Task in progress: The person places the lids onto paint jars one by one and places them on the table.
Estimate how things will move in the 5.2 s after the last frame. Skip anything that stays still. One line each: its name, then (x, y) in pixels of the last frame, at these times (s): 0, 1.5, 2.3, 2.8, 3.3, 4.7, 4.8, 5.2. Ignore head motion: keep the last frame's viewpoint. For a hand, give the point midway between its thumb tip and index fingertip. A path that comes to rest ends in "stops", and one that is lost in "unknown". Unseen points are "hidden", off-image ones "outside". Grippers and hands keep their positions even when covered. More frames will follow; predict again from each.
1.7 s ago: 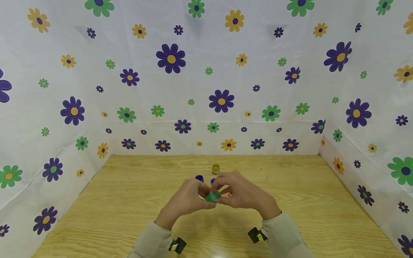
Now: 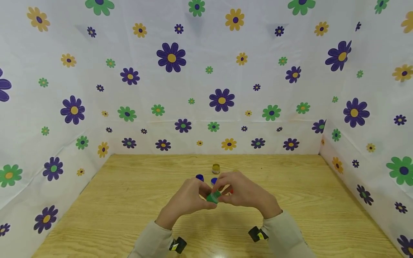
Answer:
green paint jar: (212, 198) (212, 199) (212, 198) (212, 197) (211, 198) (183, 187) (181, 188) (176, 191)
green jar lid: (216, 195) (216, 195) (216, 195) (215, 194) (215, 195) (184, 184) (181, 185) (176, 188)
left hand: (210, 197) (210, 198) (209, 197) (209, 196) (210, 197) (181, 185) (179, 186) (174, 191)
right hand: (207, 194) (207, 193) (206, 193) (206, 192) (206, 195) (215, 179) (217, 178) (227, 172)

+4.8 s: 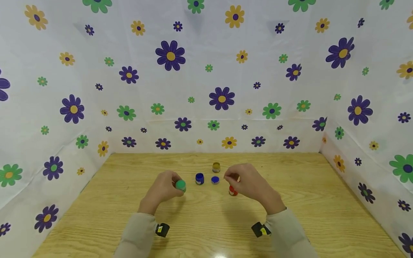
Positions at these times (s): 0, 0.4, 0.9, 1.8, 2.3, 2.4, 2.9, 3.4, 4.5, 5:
red paint jar: (233, 190) (233, 190) (233, 190) (233, 190) (234, 188) (234, 188) (231, 193) (222, 196) stops
left hand: (179, 185) (174, 189) (173, 190) (215, 184) (226, 187) (227, 188) (225, 192) (218, 194) stops
right hand: (217, 177) (227, 171) (227, 173) (230, 172) (234, 170) (235, 170) (235, 172) (231, 176) (235, 182) (231, 175)

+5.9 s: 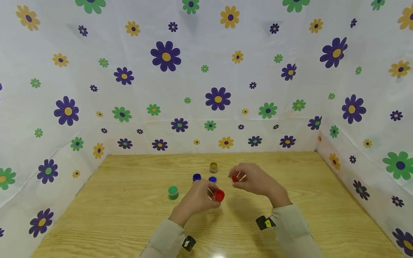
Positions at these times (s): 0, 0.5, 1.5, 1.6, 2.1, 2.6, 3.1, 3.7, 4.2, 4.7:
red jar lid: (236, 179) (233, 181) (229, 183) (228, 183) (224, 186) (221, 189) stops
right hand: (223, 179) (221, 180) (218, 184) (218, 184) (214, 186) (211, 188) stops

